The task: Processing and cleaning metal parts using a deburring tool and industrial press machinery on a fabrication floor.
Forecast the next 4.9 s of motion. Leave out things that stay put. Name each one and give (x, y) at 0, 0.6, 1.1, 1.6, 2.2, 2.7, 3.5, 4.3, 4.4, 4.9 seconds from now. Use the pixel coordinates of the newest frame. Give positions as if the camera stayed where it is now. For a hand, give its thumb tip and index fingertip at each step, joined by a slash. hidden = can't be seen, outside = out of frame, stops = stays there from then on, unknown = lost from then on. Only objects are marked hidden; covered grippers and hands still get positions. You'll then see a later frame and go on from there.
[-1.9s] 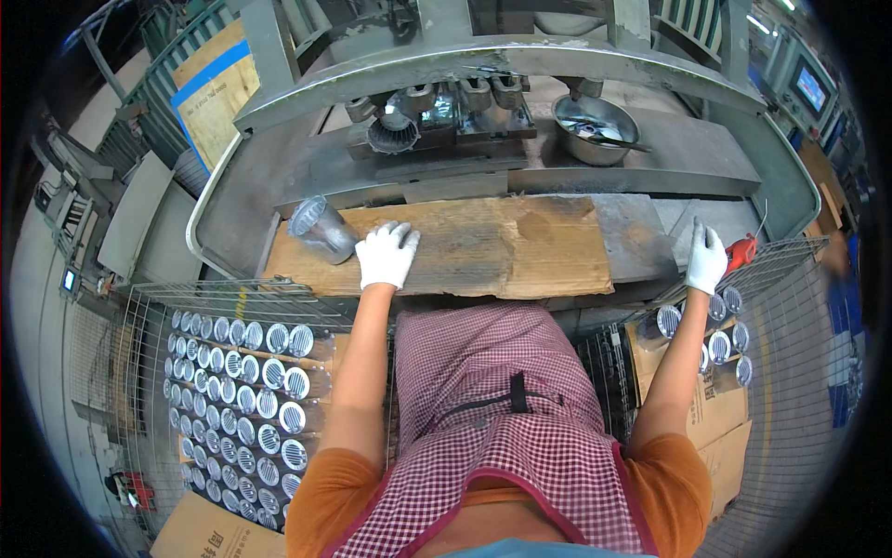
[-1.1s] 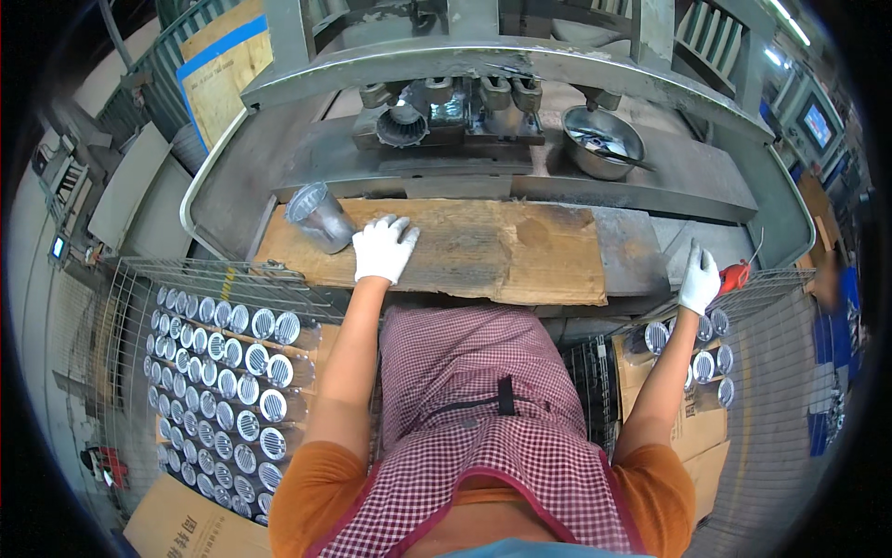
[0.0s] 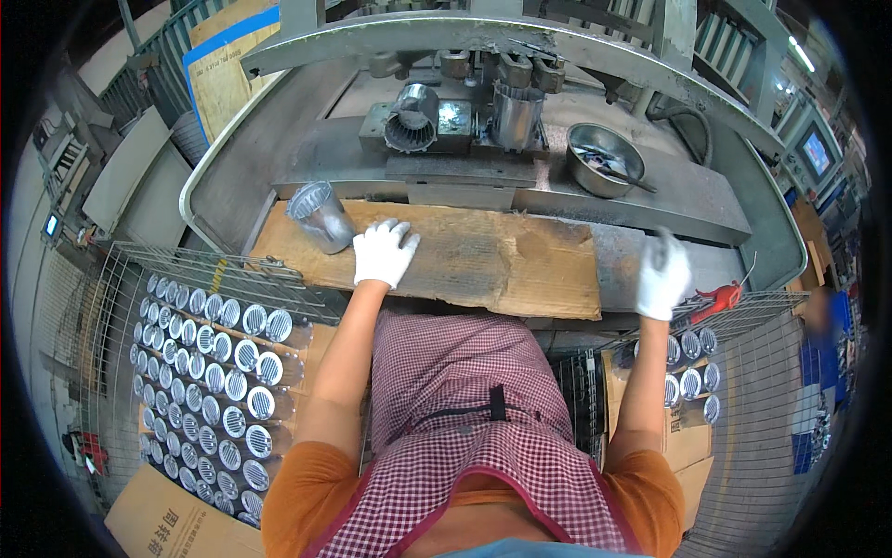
finned cylindrical metal housing: (517, 117) (514, 124) (478, 243) (483, 245) (483, 245) (483, 245) (483, 245) (546, 256) (540, 254) (534, 260)
finned cylindrical metal housing: (413, 120) (413, 120) (369, 114) (472, 110) (473, 104) (471, 119) stops
finned cylindrical metal housing: (321, 218) (321, 218) (321, 218) (321, 218) (324, 220) (347, 159) (367, 121) stops
red air blow gun: (722, 299) (722, 299) (722, 299) (722, 299) (722, 299) (722, 299) (724, 298) (592, 308) (574, 314) (574, 312)
left hand: (416, 238)/(405, 225) (415, 229)/(408, 219) (394, 118)/(379, 127) (479, 138)/(474, 128) (339, 169)/(312, 194) (315, 144)/(331, 139) (404, 142)/(369, 137) (554, 281)/(561, 240) (547, 280)/(552, 239) (539, 290)/(545, 247)
right hand: (649, 240)/(661, 227) (511, 108)/(524, 105) (474, 263)/(483, 243) (463, 163)/(488, 160) (464, 145)/(484, 148) (561, 210)/(566, 205) (707, 282)/(729, 291) (571, 323)/(583, 303) (555, 327)/(568, 307) (557, 327)/(582, 322)

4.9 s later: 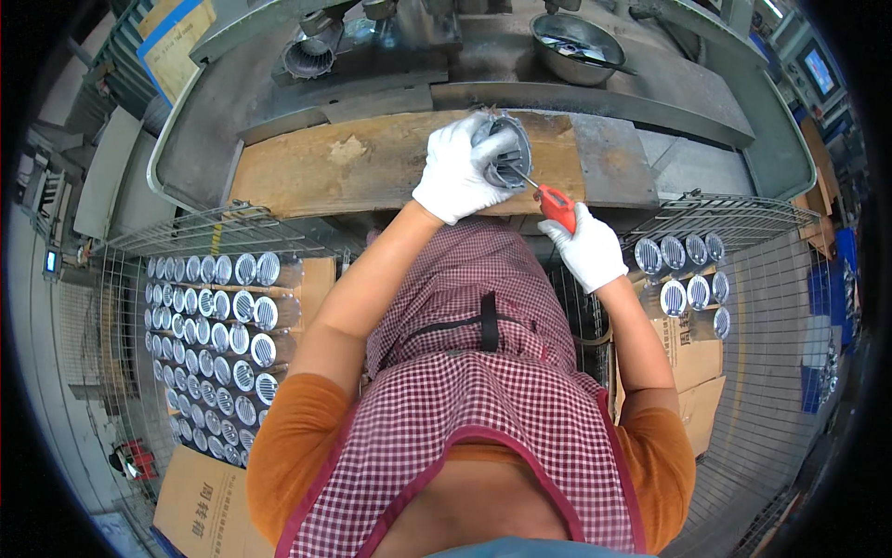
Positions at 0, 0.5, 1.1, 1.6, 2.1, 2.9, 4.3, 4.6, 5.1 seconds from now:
finned cylindrical metal housing: (502, 151) (493, 150) (435, 143) (435, 143) (435, 143) (435, 143) (457, 151) (509, 201) (584, 290)
red air blow gun: (556, 206) (555, 205) (729, 193) stops
thin dark-handled brush: (602, 63) (602, 63) (602, 63) (602, 63) (602, 63) (568, 54) (599, 64) (599, 64) hidden
left hand: (514, 185)/(513, 136) (507, 179)/(493, 128) (352, 117)/(320, 105) (352, 130)/(321, 112) (367, 141)/(350, 133) (368, 141)/(352, 133) (459, 199)/(429, 173) (495, 268)/(480, 213) (494, 227)/(490, 171)
right hand: (540, 225)/(570, 218) (534, 220)/(556, 209) (715, 179)/(731, 193) (683, 161)/(687, 168) (671, 132)/(684, 127) (582, 81)/(589, 67) (617, 102)/(640, 81) (594, 185)/(599, 170) (624, 285)/(596, 273)

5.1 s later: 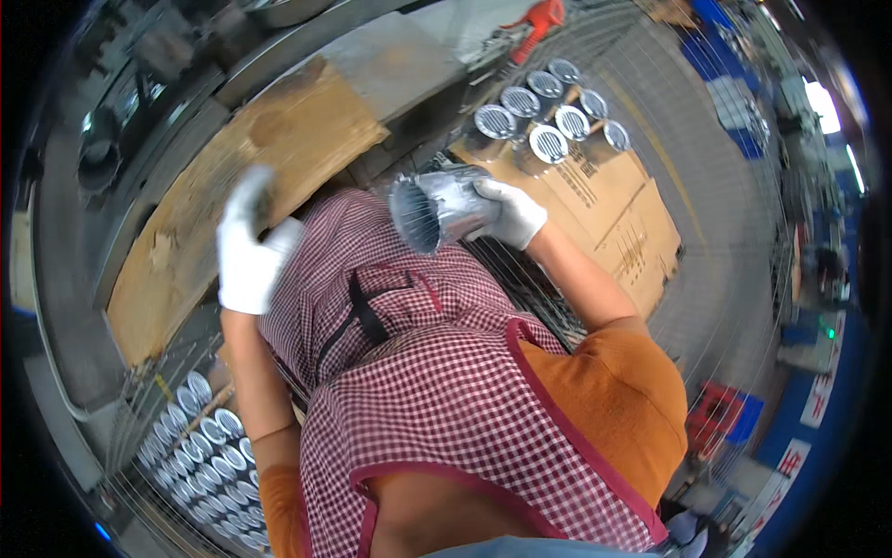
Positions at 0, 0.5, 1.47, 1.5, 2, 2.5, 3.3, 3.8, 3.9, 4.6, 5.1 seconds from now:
finned cylindrical metal housing: (440, 209) (586, 163) hidden hidden hidden hidden hidden hidden hidden hidden hidden
left hand: (302, 226)/(265, 175) (220, 202)/(195, 194) (281, 340)/(282, 342) (290, 362)/(291, 364) (396, 491)/(389, 492) (398, 482)/(386, 483) (121, 258)/(102, 312) (161, 240)/(141, 242) (168, 214)/(154, 208) (190, 188)/(171, 187) (182, 187)/(156, 183)
right hand: (479, 176)/(447, 179) (573, 167)/(596, 140) outside outside outside outside (479, 1)/(499, 2) outside outside outside outside

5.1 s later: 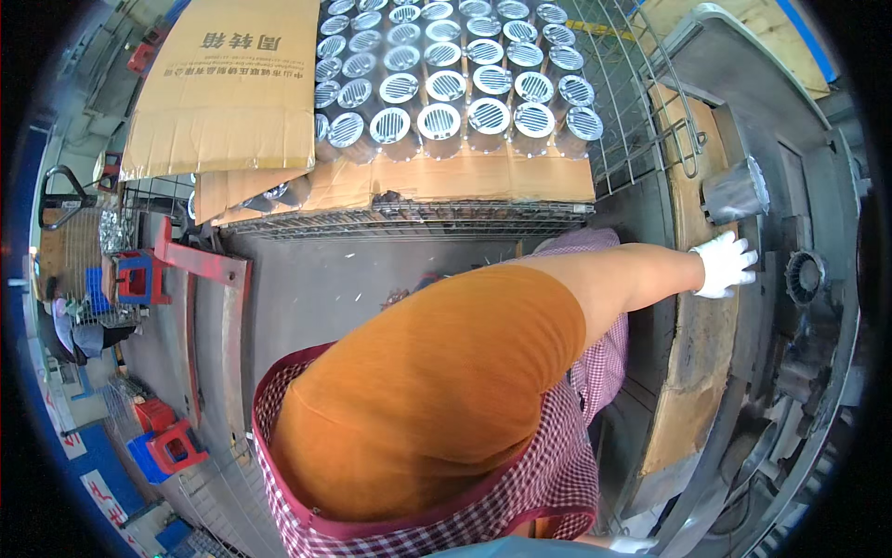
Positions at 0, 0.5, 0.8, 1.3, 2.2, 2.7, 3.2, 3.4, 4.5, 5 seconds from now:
left hand: (729, 295)/(748, 276) (730, 294)/(751, 274) (725, 290)/(742, 270) (724, 276)/(734, 257) (726, 261)/(754, 242) (714, 265)/(727, 246) (716, 265)/(727, 245) (721, 272)/(740, 252) (725, 266)/(740, 247) (723, 259)/(740, 241)
right hand: (653, 543)/(655, 543) (654, 542)/(648, 545) (640, 542)/(633, 546) (642, 530)/(639, 533) (655, 527)/(641, 524) (655, 521)/(642, 519) (654, 522)/(642, 520) (652, 524)/(641, 524) (695, 370)/(682, 373) (695, 366)/(684, 371)

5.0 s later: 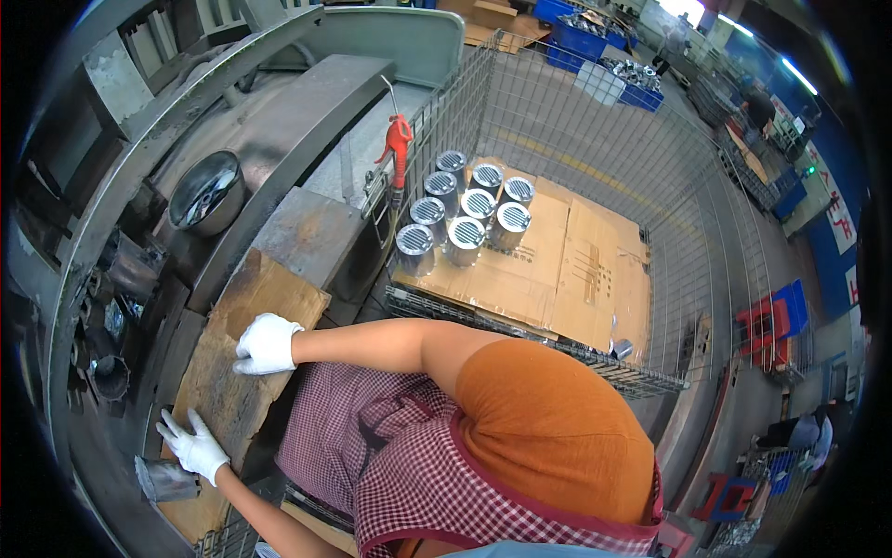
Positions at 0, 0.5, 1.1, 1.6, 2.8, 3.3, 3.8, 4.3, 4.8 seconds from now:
finned cylindrical metal housing: (135, 265) (135, 265) (135, 265) (140, 278) (210, 369) stops
finned cylindrical metal housing: (107, 374) (107, 374) (107, 374) (107, 374) (109, 306) (115, 299) (114, 294) (119, 305) (119, 305)
finned cylindrical metal housing: (166, 480) (166, 480) (166, 480) (166, 480) (166, 480) (166, 480) (170, 477) (168, 473) (106, 421)
left hand: (186, 413)/(165, 411) (195, 411)/(184, 412) (204, 403)/(190, 405) (150, 371)/(143, 376) (121, 343)/(111, 334) (132, 437)/(126, 431) (152, 455)/(158, 481) (144, 484)/(151, 477) (102, 427)/(105, 416)
right hand: (240, 369)/(253, 358) (242, 369)/(256, 357) (209, 337)/(207, 323) (127, 281)/(135, 260) (139, 325)/(145, 305) (140, 324)/(149, 299) (139, 322)/(150, 298) (172, 276)/(191, 257) (343, 163)/(356, 158)

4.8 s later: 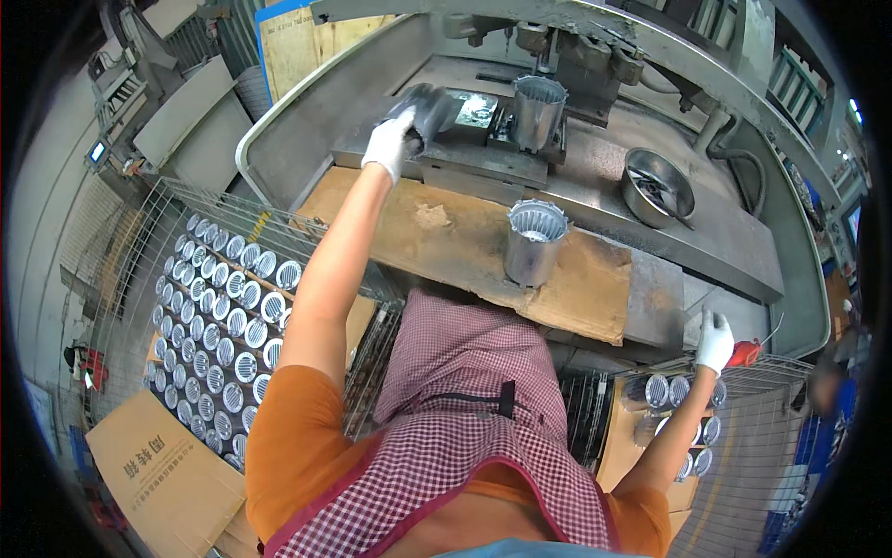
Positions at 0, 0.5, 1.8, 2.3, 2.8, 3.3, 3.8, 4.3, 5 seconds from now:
finned cylindrical metal housing: (534, 243) (534, 243) (580, 268) (561, 255) (558, 254) (547, 245) (510, 233) (501, 236) (501, 236)
finned cylindrical metal housing: (420, 116) (437, 100) (433, 113) stops
red air blow gun: (744, 353) (744, 353) (595, 323) (582, 306) (600, 310) (579, 301) (722, 295) (746, 352) (741, 352)
left hand: (410, 110)/(419, 112) (451, 103)/(433, 110) (574, 284)/(604, 258) (558, 271)/(580, 238) (562, 278)/(572, 242) (558, 273)/(554, 230) (520, 243)/(498, 193) (459, 221)/(446, 207) (455, 220)/(445, 214)
right hand: (710, 306)/(714, 313) (711, 310)/(711, 320) (576, 330)/(582, 317) (570, 318)/(582, 314) (582, 323)/(601, 318) (565, 311)/(588, 309) (705, 302)/(713, 297) (737, 336)/(762, 354) (683, 208)/(689, 210)

